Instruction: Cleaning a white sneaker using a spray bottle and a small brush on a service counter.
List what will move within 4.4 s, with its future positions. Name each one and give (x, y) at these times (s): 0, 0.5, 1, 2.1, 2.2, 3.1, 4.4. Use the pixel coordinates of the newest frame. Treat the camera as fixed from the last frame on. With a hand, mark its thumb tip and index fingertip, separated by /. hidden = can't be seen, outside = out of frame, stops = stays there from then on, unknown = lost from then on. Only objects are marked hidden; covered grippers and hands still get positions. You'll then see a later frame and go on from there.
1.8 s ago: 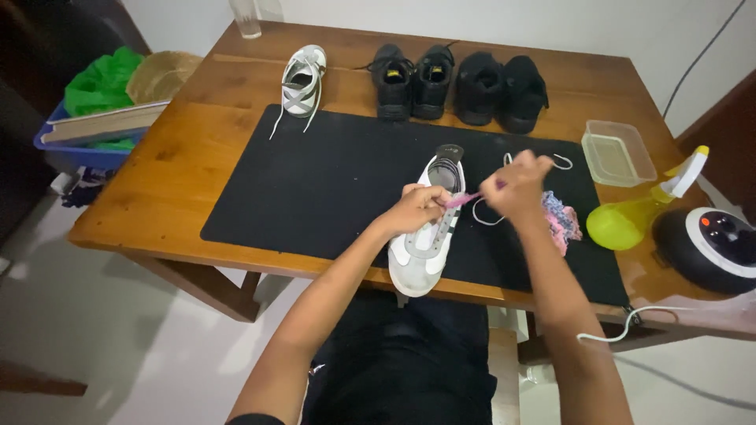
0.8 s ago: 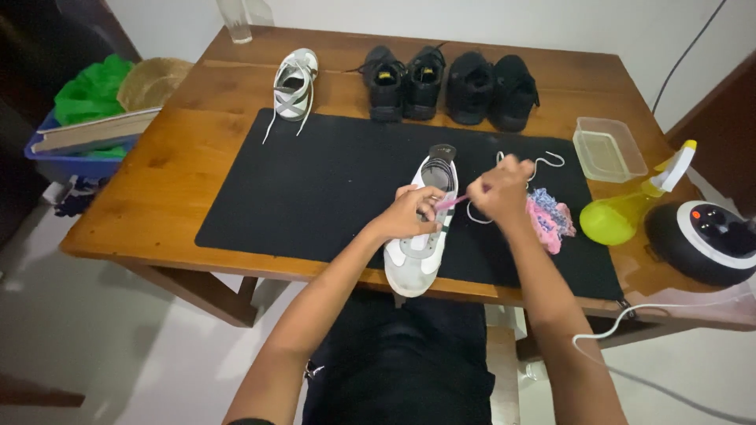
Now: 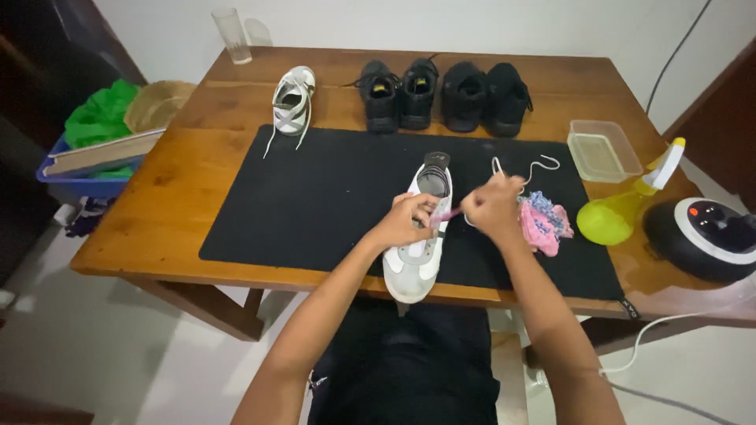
unlaced white sneaker with green stripes: (419, 236) (427, 231) (418, 212) (419, 167) (415, 165) (413, 174) (395, 142)
pink toothbrush: (464, 210) (489, 231) stops
yellow spray bottle: (620, 211) (620, 211) (620, 211) (486, 246) (496, 238) (494, 240) (629, 210)
left hand: (436, 233)/(441, 205) (435, 227)/(427, 185) (410, 264)/(373, 213) (394, 179)/(352, 186) (388, 177)/(351, 184) (379, 187)/(348, 192) (363, 145)/(364, 140)
right hand: (478, 189)/(481, 203) (483, 219)/(500, 229) (618, 197)/(687, 206) (459, 206)/(460, 200) (474, 196)/(477, 183) (480, 197)/(479, 188) (593, 215)/(658, 204)

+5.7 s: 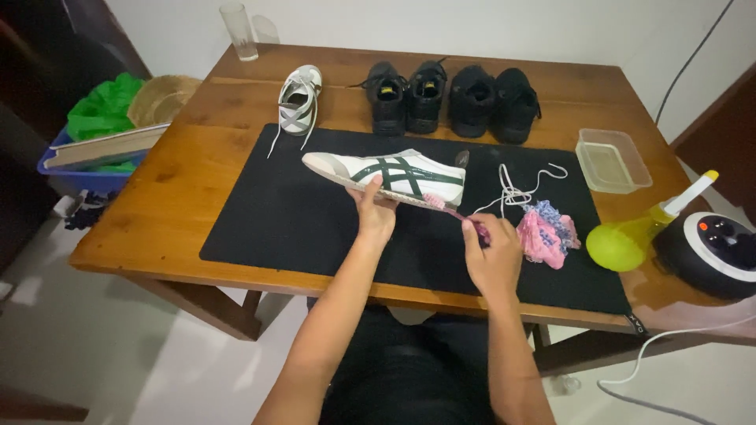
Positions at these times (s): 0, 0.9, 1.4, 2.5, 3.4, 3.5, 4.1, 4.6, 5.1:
unlaced white sneaker with green stripes: (387, 176) (397, 194) (420, 230) (426, 231) (416, 235) (412, 232) (409, 232) (421, 235) (418, 236)
pink toothbrush: (465, 221) (463, 207) (457, 213) (467, 183) (484, 162) (457, 184) (453, 182) (468, 184) (448, 222)
left hand: (383, 172)/(352, 166) (383, 174)/(366, 167) (426, 195)/(426, 191) (432, 191)/(429, 189) (409, 192)/(437, 198) (403, 184)/(435, 187) (396, 187)/(422, 211) (421, 193)/(435, 205) (422, 201)/(435, 205)
right hand: (465, 223)/(467, 220) (471, 195)/(476, 215) (463, 192)/(474, 207) (480, 162)/(489, 177) (499, 144)/(504, 164) (486, 153)/(491, 172) (486, 155)/(484, 174) (481, 167)/(487, 182) (466, 194)/(475, 207)

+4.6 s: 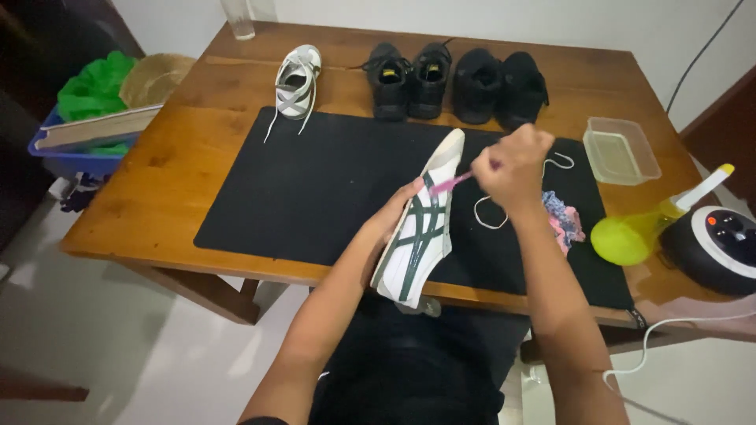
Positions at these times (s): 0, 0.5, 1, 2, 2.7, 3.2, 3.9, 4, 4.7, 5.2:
unlaced white sneaker with green stripes: (422, 224) (418, 226) (423, 226) (425, 216) (422, 210) (425, 214) (410, 196) (412, 197) (429, 211) (432, 214)
pink toothbrush: (471, 174) (451, 213) (452, 218) (447, 242) (448, 232) (462, 212) (460, 204) (457, 221) (452, 232) (459, 227)
left hand: (422, 181)/(437, 194) (423, 190)/(436, 194) (428, 197)/(435, 183) (426, 192)/(429, 180) (420, 186)/(424, 174) (422, 187)/(427, 177) (391, 166)/(410, 170) (391, 167)/(408, 172) (443, 207)/(441, 195) (445, 207)/(440, 194)
right hand: (486, 155)/(492, 171) (469, 183)/(477, 197) (470, 195)/(473, 214) (462, 209)/(471, 227) (459, 203)/(466, 217) (478, 188)/(483, 204) (474, 179)/(481, 196) (467, 189)/(478, 205) (460, 203)/(471, 214) (470, 194)/(481, 208)

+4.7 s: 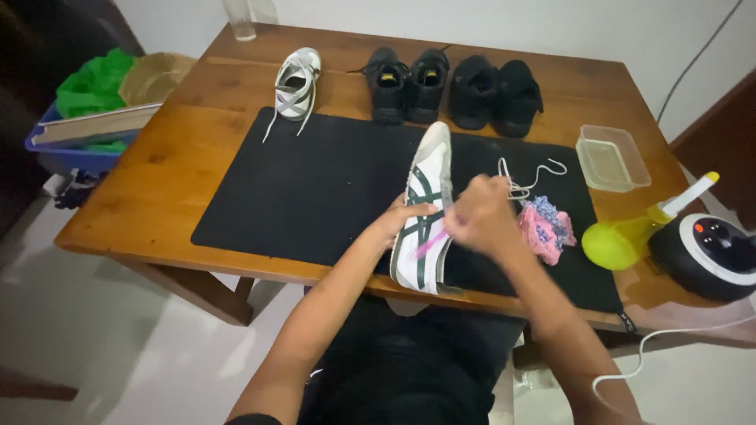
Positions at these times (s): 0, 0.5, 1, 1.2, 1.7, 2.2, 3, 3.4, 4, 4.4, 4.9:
unlaced white sneaker with green stripes: (424, 213) (427, 216) (431, 215) (428, 211) (429, 212) (384, 198) (377, 216) (381, 199) (373, 159) (377, 166) (379, 167)
pink toothbrush: (446, 234) (454, 229) (455, 225) (435, 249) (449, 214) (471, 236) (457, 236) (483, 222) (477, 174) (474, 187) (457, 188)
left hand: (438, 209)/(436, 197) (441, 209)/(436, 196) (444, 212)/(439, 194) (442, 208)/(437, 192) (439, 207)/(428, 189) (381, 181)/(380, 182) (402, 211)/(376, 204) (408, 195)/(382, 186) (405, 161)/(367, 157) (406, 162)/(364, 160) (409, 168)/(374, 160)
right hand: (455, 205)/(466, 217) (465, 197)/(475, 211) (459, 199)/(471, 214) (448, 210)/(461, 225) (457, 194)/(468, 207) (493, 232)/(485, 248) (484, 228)/(478, 246) (502, 215)/(493, 232) (493, 168)/(487, 190) (492, 180)/(483, 198) (476, 178)/(469, 197)

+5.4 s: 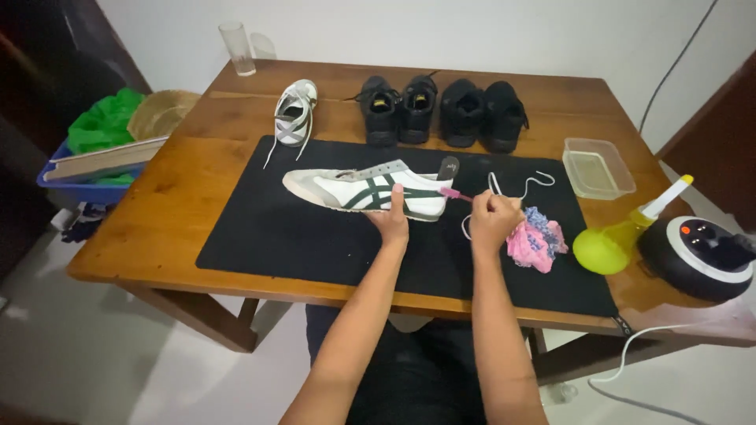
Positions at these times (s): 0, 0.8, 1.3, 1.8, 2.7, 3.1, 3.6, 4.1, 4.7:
unlaced white sneaker with green stripes: (370, 191) (374, 185) (363, 187) (361, 189) (402, 184) (393, 180) (379, 177) (389, 179) (390, 183)
pink toothbrush: (476, 199) (451, 203) (457, 206) (444, 209) (458, 210) (460, 204) (478, 204) (462, 205) (460, 209)
left hand: (401, 190)/(368, 183) (410, 190)/(360, 192) (400, 182)/(348, 197) (394, 193)/(347, 205) (419, 194)/(367, 184) (402, 188)/(364, 188) (416, 191)/(357, 187) (423, 187)/(359, 187) (420, 175)/(375, 180)
right hand: (486, 194)/(481, 214) (464, 193)/(462, 208) (467, 194)/(466, 208) (459, 195)/(457, 210) (476, 196)/(471, 215) (478, 196)/(472, 214) (486, 196)/(483, 213) (474, 194)/(470, 214) (470, 196)/(469, 219)

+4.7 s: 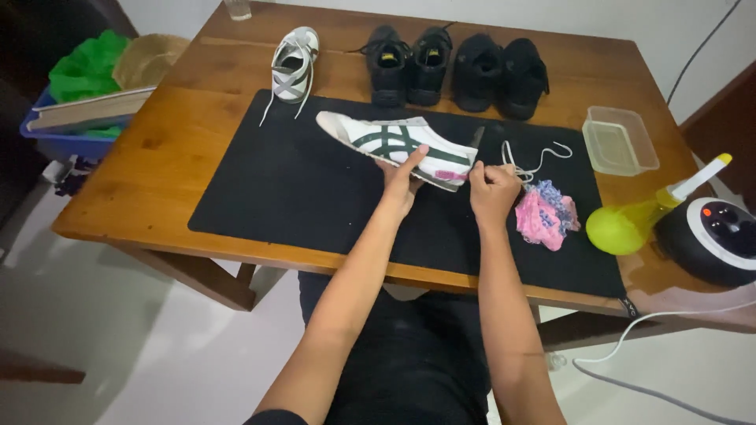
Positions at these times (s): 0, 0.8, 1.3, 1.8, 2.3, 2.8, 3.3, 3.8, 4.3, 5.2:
unlaced white sneaker with green stripes: (399, 145) (383, 153) (395, 157) (404, 160) (379, 146) (374, 151) stops
pink toothbrush: (471, 177) (470, 179) (469, 181) (464, 190) (473, 177) (471, 179) (470, 177) (477, 175) (463, 176) (483, 178)
left hand: (434, 138)/(382, 141) (404, 137)/(396, 141) (402, 144)/(412, 146) (407, 146)/(420, 149) (407, 146)/(385, 139) (415, 158)/(374, 147) (416, 165)/(383, 152) stops

